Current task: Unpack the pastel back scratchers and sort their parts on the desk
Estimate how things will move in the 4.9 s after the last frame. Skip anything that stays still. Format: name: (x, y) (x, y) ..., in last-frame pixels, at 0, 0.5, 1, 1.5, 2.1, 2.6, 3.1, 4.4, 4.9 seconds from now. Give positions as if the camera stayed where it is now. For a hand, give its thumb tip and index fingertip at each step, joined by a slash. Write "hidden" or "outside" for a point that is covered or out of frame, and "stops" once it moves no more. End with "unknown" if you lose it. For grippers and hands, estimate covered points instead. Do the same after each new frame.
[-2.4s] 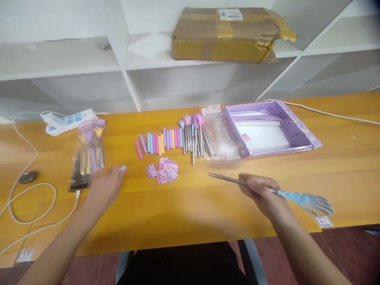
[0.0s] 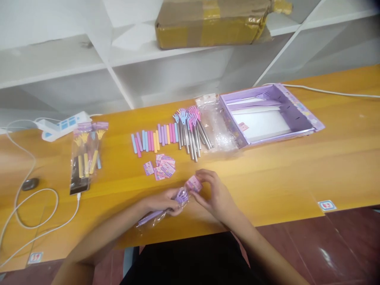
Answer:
purple back scratcher: (166, 206) (167, 205) (168, 205) (166, 210) (198, 198) (192, 197) (188, 194) (252, 174) (193, 134)
purple handle grip: (150, 217) (149, 215) (151, 215) (148, 217) (184, 205) (178, 204) (179, 202) (117, 157) (123, 152)
yellow handle grip: hidden hidden hidden hidden (83, 167) (83, 167) (83, 167) (83, 167) (87, 177)
pink and purple label card: (194, 184) (193, 184) (194, 186) (166, 168) hidden hidden hidden hidden hidden
clear plastic wrapper: (165, 207) (165, 208) (167, 208) (169, 209) (217, 186) (271, 105) (223, 115) (213, 124) (213, 124)
left hand: (177, 212)/(191, 200) (178, 211)/(186, 205) (179, 212)/(189, 205) (181, 216)/(193, 211) (183, 218)/(189, 222) (182, 223)/(188, 220) (183, 203)/(183, 216) (123, 162)/(118, 163) (123, 150)/(117, 144)
right hand: (194, 188)/(197, 176) (196, 185)/(192, 179) (200, 182)/(196, 181) (172, 161)/(175, 161) (239, 163)/(242, 161) (265, 80)/(268, 93) (230, 101)/(230, 99) (227, 167)/(240, 182) (190, 132)/(194, 134)

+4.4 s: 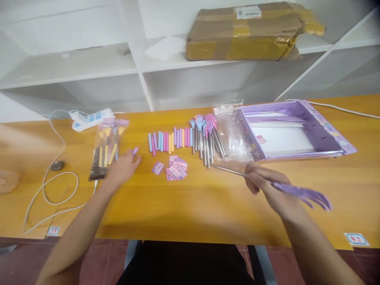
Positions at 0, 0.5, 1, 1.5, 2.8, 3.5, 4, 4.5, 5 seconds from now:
purple back scratcher: (272, 184) (209, 139) (202, 145) (205, 142) (211, 141) stops
purple handle grip: (135, 151) (141, 148) (147, 145) stops
yellow back scratcher: (107, 144) (104, 145) (102, 145) (137, 170) (172, 194) (170, 201) (214, 190) (195, 189) (207, 202)
yellow handle grip: (106, 156) (111, 164) (117, 176) (127, 194) (157, 208) (153, 209) (204, 200) (188, 195) (190, 200)
pink and purple label card: hidden hidden (104, 117) (153, 126) (197, 172) (177, 170) hidden hidden hidden
clear plastic wrapper: hidden hidden (103, 141) (137, 169) (169, 201) (177, 201) (228, 185) (226, 174) (299, 121)
left hand: (139, 157)/(134, 157) (140, 146)/(136, 140) (108, 139)/(100, 136) (148, 151)/(149, 153) (191, 190)/(194, 175) (190, 201)/(192, 201) (189, 211)/(192, 209) (190, 210)/(189, 209) (188, 207)/(182, 210)
right hand: (244, 175)/(256, 192) (206, 138)/(210, 141) (222, 152)/(226, 155) (215, 149)/(216, 151) (204, 168)/(199, 169) (185, 160)/(190, 166) (263, 153)/(263, 159) (234, 158)/(243, 158) (268, 81)/(262, 100)

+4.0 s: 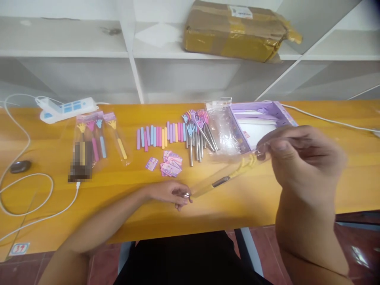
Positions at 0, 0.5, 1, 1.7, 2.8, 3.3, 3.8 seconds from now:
yellow back scratcher: (221, 180) (200, 181) (209, 193) (213, 191) (208, 213) (209, 199) (201, 198)
yellow handle grip: (202, 192) (185, 189) (188, 193) (191, 191) (182, 201) (185, 192) (175, 188)
clear plastic wrapper: (224, 176) (223, 165) (278, 116) (227, 126) stops
left hand: (189, 205)/(190, 202) (190, 203)/(187, 202) (189, 200)/(180, 205) (190, 194)/(190, 192) (178, 186)/(175, 194) (179, 178)/(177, 187) (168, 174)/(168, 181)
right hand: (273, 141)/(272, 146) (243, 147)/(250, 148) (261, 77)/(253, 96) (214, 187)/(220, 181) (196, 200)/(204, 215) (191, 185)/(198, 203) (185, 184)/(193, 202)

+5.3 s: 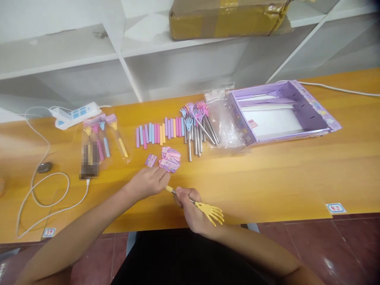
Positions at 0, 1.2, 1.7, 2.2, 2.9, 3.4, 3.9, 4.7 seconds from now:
yellow back scratcher: (191, 201) (186, 204) (279, 154) (220, 124) (207, 123) stops
yellow handle grip: (169, 188) hidden (117, 141) (134, 130) (131, 131) (133, 135) stops
yellow back scratcher: (119, 137) (119, 137) (119, 137) (119, 137) (119, 137) (119, 137) (151, 171) (168, 197)
yellow handle grip: (123, 147) (123, 147) (123, 147) (123, 147) (123, 147) (123, 147) (132, 189) (148, 208)
pink and purple label card: (111, 118) (111, 118) (111, 118) (111, 118) (111, 118) (111, 118) (178, 147) (197, 178)
clear plastic wrapper: (120, 139) (120, 139) (120, 139) (120, 139) (120, 139) (120, 139) (152, 171) (167, 198)
left hand: (161, 172)/(159, 182) (153, 175)/(152, 183) (120, 134)/(111, 128) (133, 139)/(131, 131) (130, 138)/(134, 135) (118, 137)/(105, 131) (152, 172)/(160, 155) (185, 194)/(193, 179)
right hand: (175, 187)/(187, 205) (170, 189)/(180, 209) (240, 151)/(257, 166) (219, 121)/(220, 122) (205, 122)/(205, 122) (213, 138)/(216, 142) (203, 162)/(206, 151) (206, 171)/(203, 176)

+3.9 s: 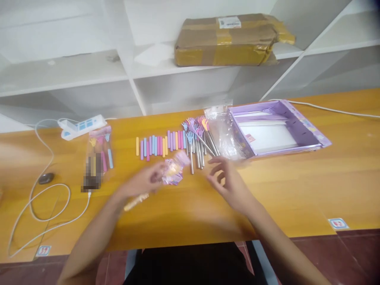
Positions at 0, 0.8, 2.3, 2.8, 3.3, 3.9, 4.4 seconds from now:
yellow back scratcher: (156, 183) (173, 210) (186, 201) (189, 192) (213, 211) (201, 204) (195, 207)
yellow handle grip: (136, 202) (152, 222) (176, 207) (175, 210) (182, 203) (178, 204) (176, 205)
pink and purple label card: (182, 159) (202, 191) (172, 170) hidden hidden hidden hidden
clear plastic wrapper: (157, 183) (172, 212) (257, 132) (224, 130) (226, 133) stops
left hand: (157, 185)/(165, 167) (190, 208)/(197, 192) (185, 222)/(186, 225) (185, 203)/(187, 206) (189, 201)/(189, 208) (176, 188)/(176, 198) (167, 191)/(167, 202)
right hand: (208, 175)/(210, 165) (210, 185)/(207, 189) (259, 121)/(266, 122) (222, 110)/(226, 107) (195, 206)/(207, 216) (191, 196)/(201, 211) (185, 200)/(196, 217)

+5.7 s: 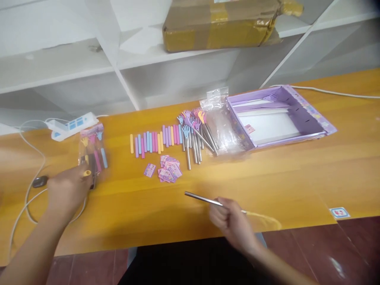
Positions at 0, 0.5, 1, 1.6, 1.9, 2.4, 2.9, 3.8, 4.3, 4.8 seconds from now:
yellow back scratcher: (233, 208) (211, 123) (208, 132) stops
pink back scratcher: (96, 151) (96, 151) (94, 151) (92, 151) (139, 189) (163, 203) (161, 206) (177, 185) (172, 185) (167, 167)
pink and purple label card: hidden hidden hidden hidden (153, 155) (184, 179) (186, 187) (164, 167) (164, 167) hidden
clear plastic wrapper: hidden hidden hidden (93, 153) (138, 194) (162, 204) (163, 207) (194, 169) (257, 112) (215, 127)
right hand: (212, 193)/(225, 212) (208, 127)/(215, 132) (201, 132)/(204, 135) (225, 157)/(230, 166) (194, 182)/(199, 172) (192, 179)/(193, 175) (191, 183)/(191, 184) (204, 166)/(202, 171) (244, 112)/(253, 117) (215, 132)/(218, 125)

